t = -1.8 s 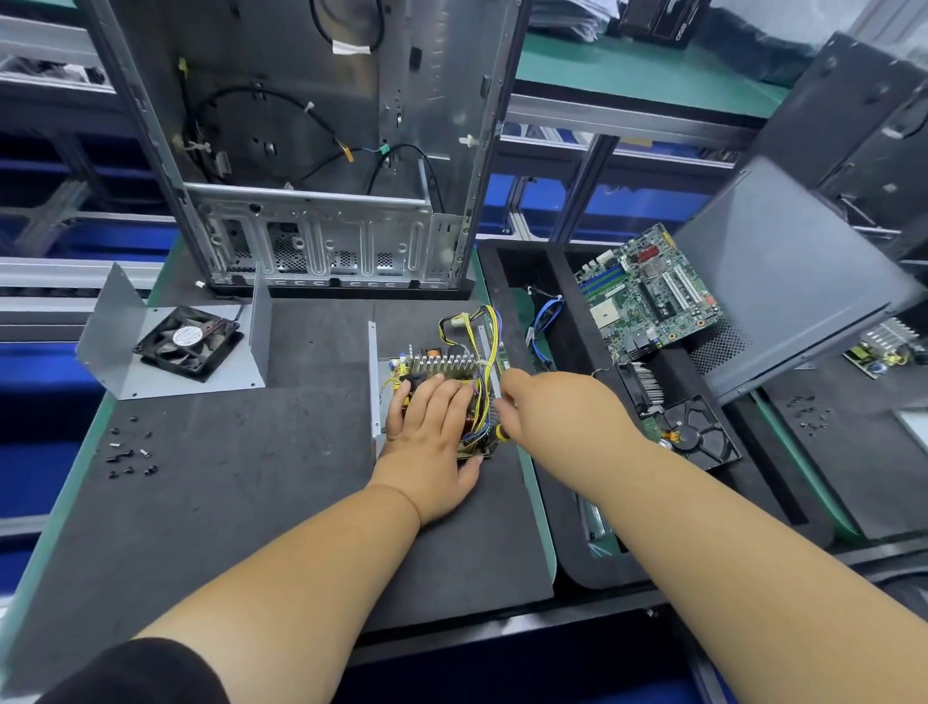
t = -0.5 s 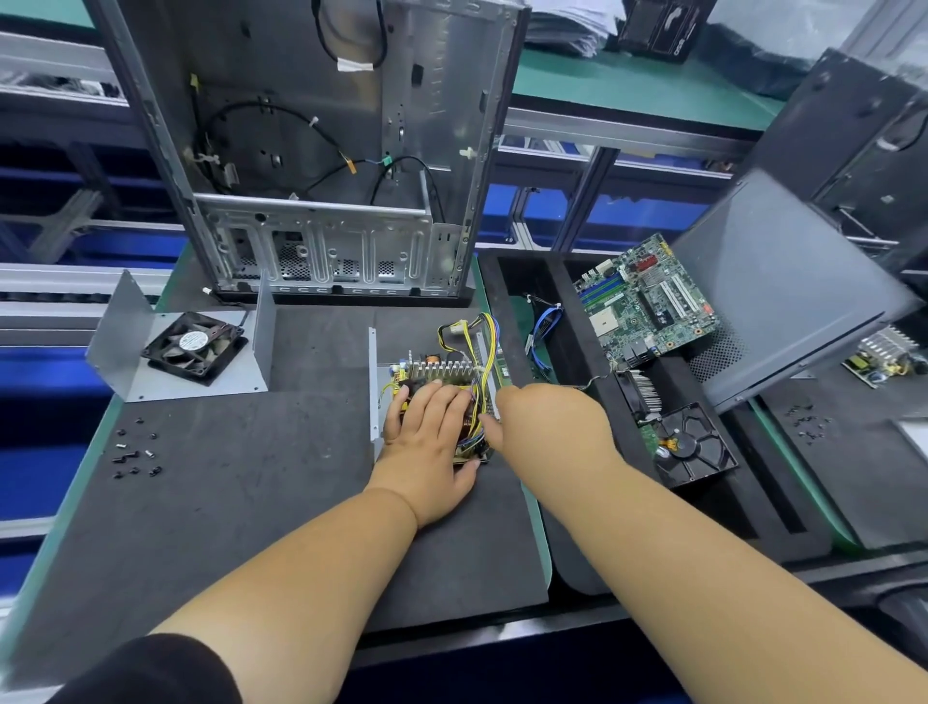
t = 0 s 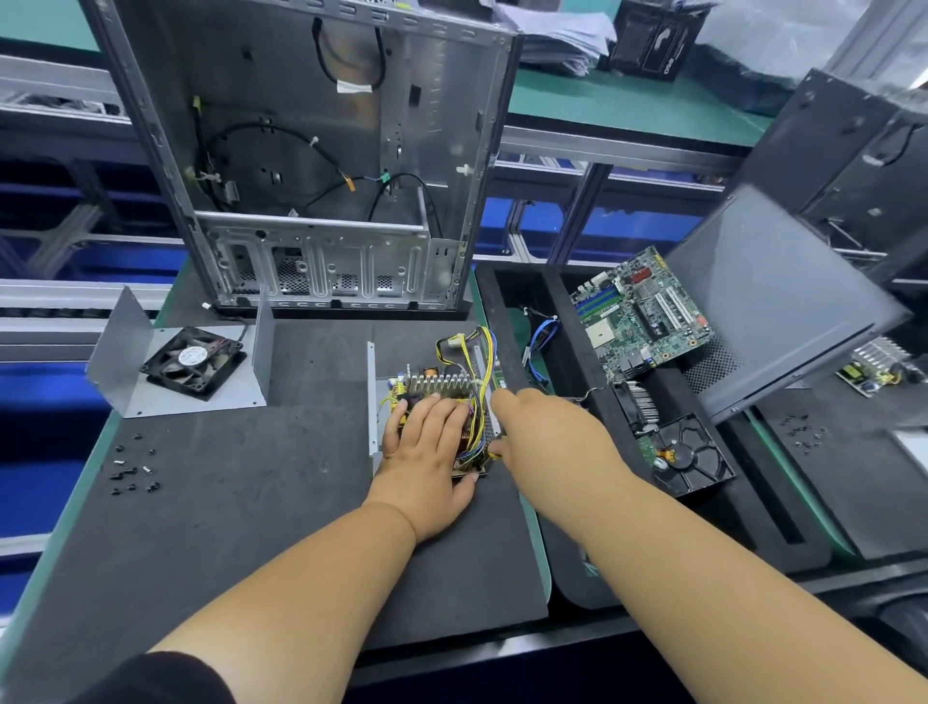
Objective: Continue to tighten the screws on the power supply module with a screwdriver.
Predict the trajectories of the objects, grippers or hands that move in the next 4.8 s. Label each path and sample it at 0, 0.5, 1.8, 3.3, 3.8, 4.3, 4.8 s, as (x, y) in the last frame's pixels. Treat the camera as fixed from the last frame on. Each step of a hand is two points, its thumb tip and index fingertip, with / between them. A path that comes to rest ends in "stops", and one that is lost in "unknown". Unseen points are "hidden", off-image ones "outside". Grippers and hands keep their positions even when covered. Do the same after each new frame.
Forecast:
right hand: (494, 434)/(498, 409) (496, 438)/(505, 413) (497, 398)/(522, 420) (487, 408)/(515, 419) (478, 430)/(500, 424) (495, 429)/(497, 414) (485, 418)/(511, 416)

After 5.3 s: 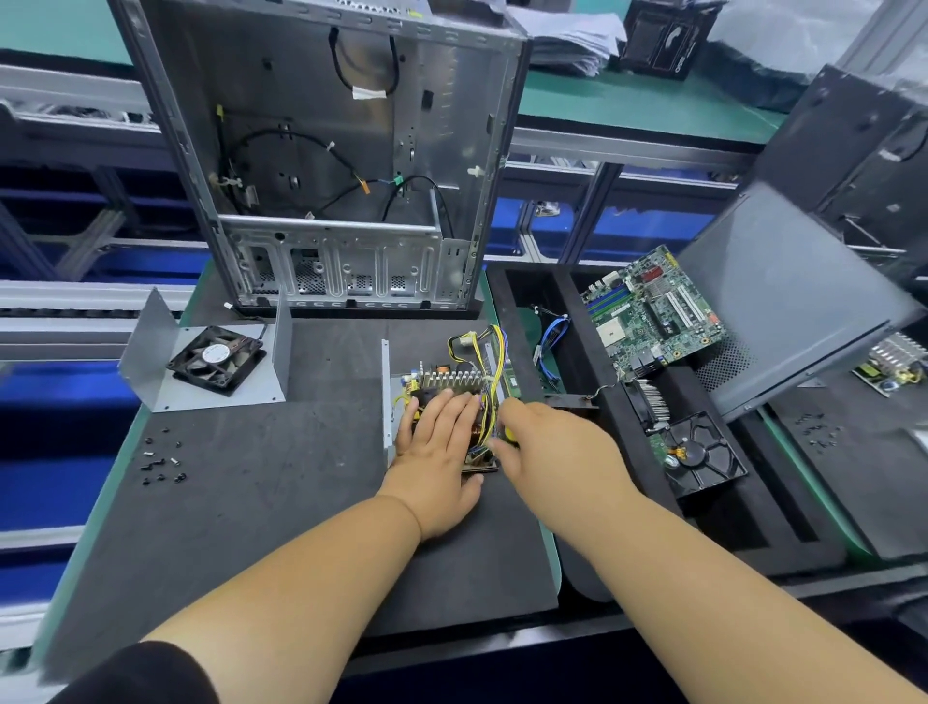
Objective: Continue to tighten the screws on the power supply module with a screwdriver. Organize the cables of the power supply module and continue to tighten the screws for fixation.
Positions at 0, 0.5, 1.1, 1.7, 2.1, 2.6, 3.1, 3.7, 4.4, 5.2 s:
open power supply module: (445, 405) (447, 421) (447, 421) (447, 421) (447, 421) (437, 412) (428, 408) (423, 415) (411, 413) (415, 416)
yellow and black screwdriver: (509, 433) (588, 398) (560, 420) (537, 458) (532, 465) stops
yellow and black cable bundle: (493, 369) (493, 369) (493, 369) (493, 369) (493, 369) (471, 343) (406, 323) (374, 343) (387, 348) (372, 301)
left hand: (479, 470)/(469, 396) (421, 423)/(420, 364) (328, 471)/(329, 432) (327, 443)/(334, 409) (347, 386)/(362, 356) (351, 382)/(382, 348) (345, 414)/(364, 425) (358, 434)/(376, 432) (345, 373)/(350, 354) (334, 278)/(346, 282)
right hand: (488, 430)/(503, 419) (604, 394)/(598, 400) (541, 449)/(539, 432) (538, 486)/(540, 464) (536, 433)/(537, 429) (499, 405)/(498, 408) (476, 348)/(456, 352) (445, 340)/(423, 320) (454, 440)/(464, 424) (488, 373)/(475, 381)

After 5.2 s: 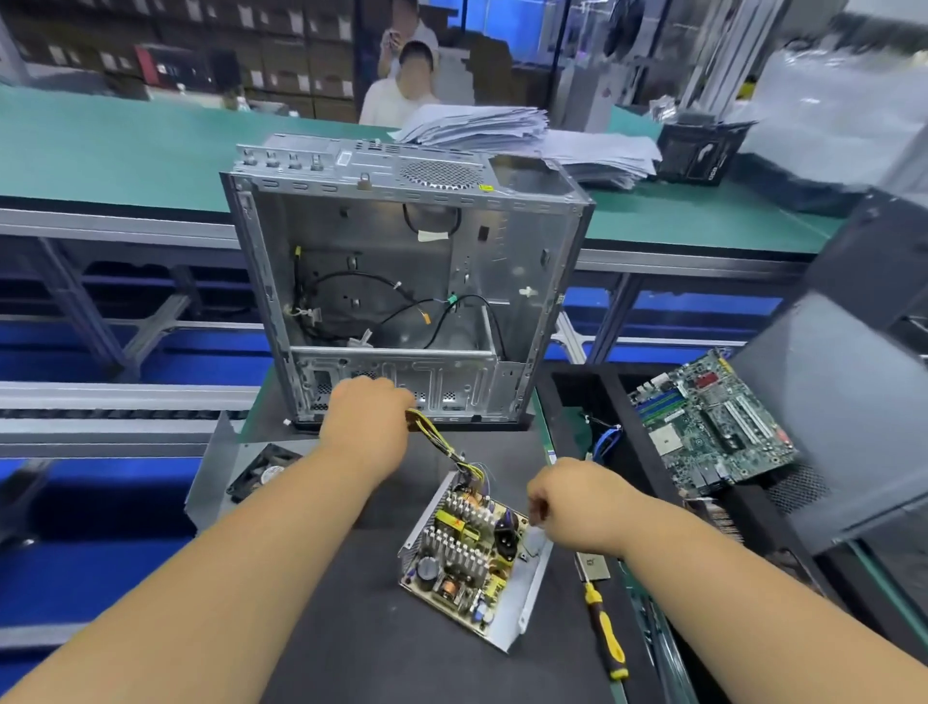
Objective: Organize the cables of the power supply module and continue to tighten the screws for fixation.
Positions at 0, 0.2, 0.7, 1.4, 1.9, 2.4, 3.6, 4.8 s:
open power supply module: (473, 557) (470, 558) (466, 558) (467, 559) (476, 590) (479, 600) stops
yellow and black cable bundle: (431, 431) (420, 440) (465, 452) (472, 459) (441, 485) (330, 471) stops
left hand: (395, 411)/(405, 411) (387, 441)/(387, 407) (442, 425)/(463, 432) (469, 466)/(472, 458) (430, 474)/(415, 489) (485, 545)/(476, 525) (490, 545)/(472, 532) (501, 504)/(514, 510)
right hand: (550, 511)/(534, 517) (503, 528)/(500, 495) (501, 529)/(502, 511) (505, 532)/(507, 523) (498, 544)/(491, 526) (512, 539)/(506, 527) (516, 517)/(508, 492) (593, 545)/(595, 537)

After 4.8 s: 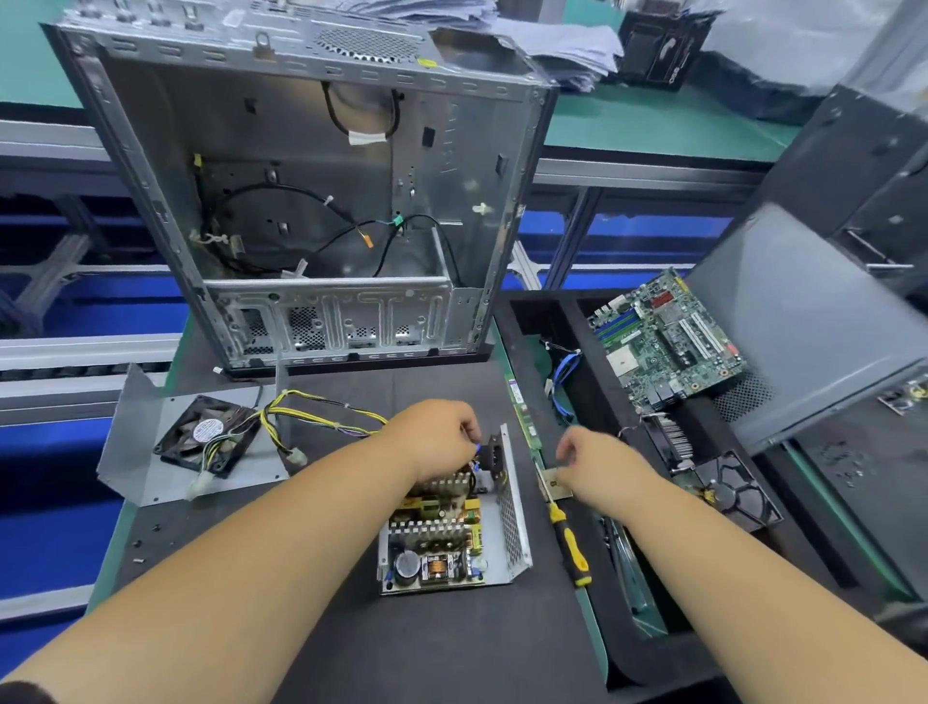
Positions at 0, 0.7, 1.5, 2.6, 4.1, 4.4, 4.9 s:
open power supply module: (450, 527) (441, 522) (441, 522) (441, 522) (441, 522) (442, 520) (467, 519)
yellow and black screwdriver: (566, 533) (551, 428) (265, 442) (141, 449) (761, 470) (748, 451) (758, 457)
small black screw: hidden hidden hidden (186, 427) (511, 434) (532, 422) (564, 420)
left hand: (464, 437)/(478, 441) (374, 407)/(392, 397) (137, 552)/(138, 550) (171, 420)/(176, 408) (493, 440)/(498, 406) (390, 479)/(367, 483) (422, 524)/(413, 537)
right hand: (557, 468)/(559, 460) (550, 430)/(562, 427) (334, 420)/(322, 412) (274, 401)/(273, 400) (646, 427)/(634, 419) (638, 408)/(646, 415) (663, 421)/(671, 421)

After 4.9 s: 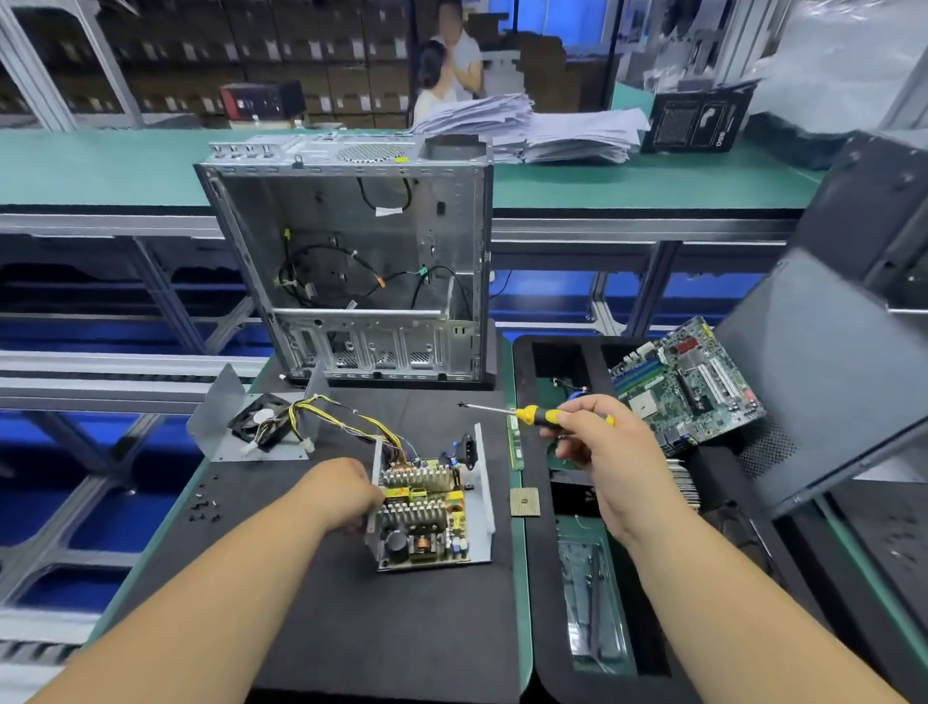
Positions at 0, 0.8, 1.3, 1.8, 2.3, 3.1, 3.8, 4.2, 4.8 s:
open power supply module: (429, 511) (444, 515) (457, 524) (458, 530) (462, 535) stops
yellow and black screwdriver: (539, 415) (556, 424) (523, 433) (498, 436) (482, 441) (477, 441) stops
small black screw: (463, 405) (486, 412) (464, 435) hidden hidden hidden hidden hidden hidden
left hand: (378, 496)/(364, 502) (482, 453)/(476, 445) (485, 442)/(469, 457) (481, 450)/(469, 461) (485, 460)/(474, 458) (486, 455)/(471, 461) (486, 452)/(470, 454) stops
right hand: (556, 418)/(557, 416) (569, 422)/(568, 423) (527, 430)/(531, 430) (495, 437)/(503, 436) (475, 440)/(486, 437) (469, 442)/(481, 436) stops

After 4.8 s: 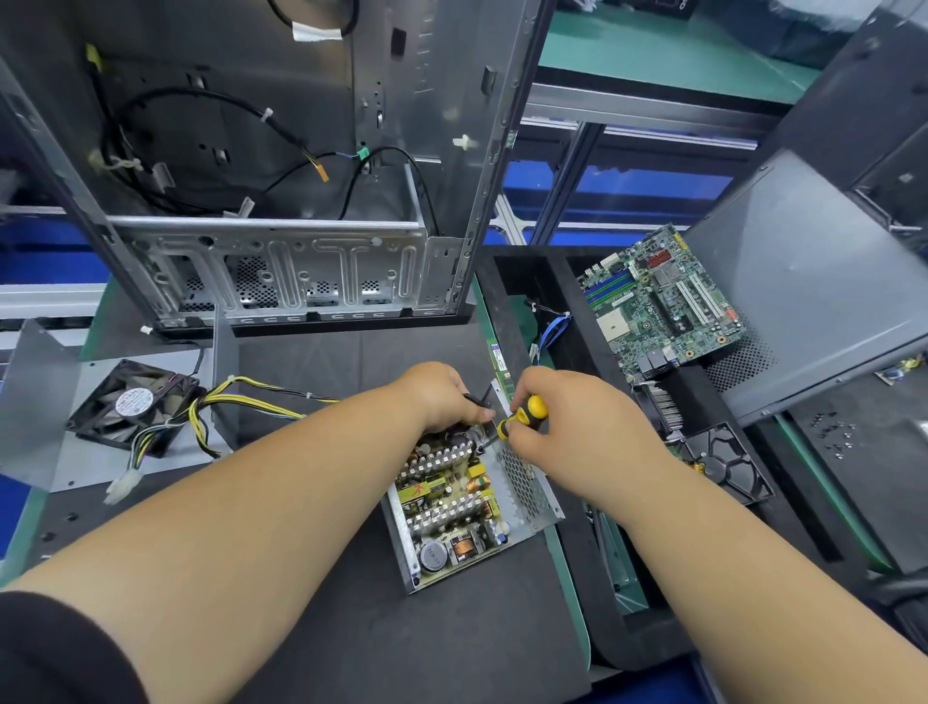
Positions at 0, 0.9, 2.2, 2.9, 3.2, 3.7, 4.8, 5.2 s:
yellow and black screwdriver: (518, 418) (492, 416) (506, 420) (504, 418) (494, 430) (501, 425) (499, 438) (500, 423)
left hand: (498, 413)/(467, 410) (477, 419)/(465, 420) (493, 418)/(462, 419) (490, 418)/(461, 420) (487, 418)/(466, 418) stops
right hand: (509, 424)/(522, 413) (501, 409)/(481, 400) (513, 398)/(515, 380) (509, 388)/(518, 377) (488, 372)/(520, 400) (498, 374)/(522, 389) (495, 388)/(518, 384) (504, 381)/(514, 373)

